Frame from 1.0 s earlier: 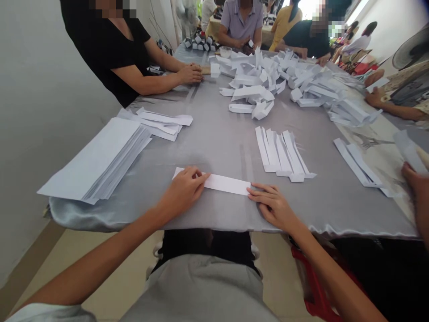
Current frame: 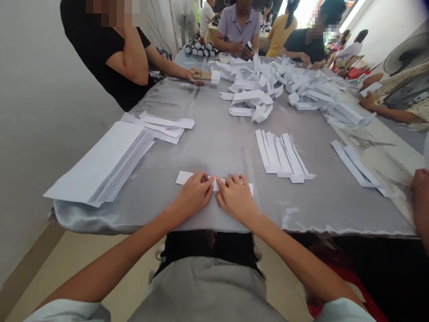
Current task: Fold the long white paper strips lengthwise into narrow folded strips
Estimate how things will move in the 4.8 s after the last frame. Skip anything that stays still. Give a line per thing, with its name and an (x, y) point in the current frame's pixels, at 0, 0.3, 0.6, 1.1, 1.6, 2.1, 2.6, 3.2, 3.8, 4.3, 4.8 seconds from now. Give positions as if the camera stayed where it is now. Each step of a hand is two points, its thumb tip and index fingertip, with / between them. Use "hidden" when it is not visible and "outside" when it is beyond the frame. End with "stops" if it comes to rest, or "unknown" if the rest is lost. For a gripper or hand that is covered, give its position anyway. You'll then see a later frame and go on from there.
long white folded paper strip: (214, 184) (215, 184) (214, 184) (215, 187) (228, 189) (224, 171) (229, 161) (222, 160) (220, 164) (219, 165) (223, 163)
left hand: (212, 186)/(215, 180) (208, 187)/(202, 176) (198, 181)/(187, 174) (196, 181)/(187, 171) (221, 163)/(217, 144) (213, 133)/(216, 135) (222, 136)/(219, 131) (219, 132)/(219, 129) (220, 132)/(219, 137) (221, 135)/(218, 140) (219, 129)/(221, 134)
right hand: (220, 191)/(218, 178) (231, 188)/(230, 181) (245, 191)/(245, 184) (254, 187)/(254, 184) (222, 158)/(221, 142) (222, 142)/(220, 136) (227, 131)/(225, 133) (222, 133)/(222, 130) (223, 132)/(223, 136) stops

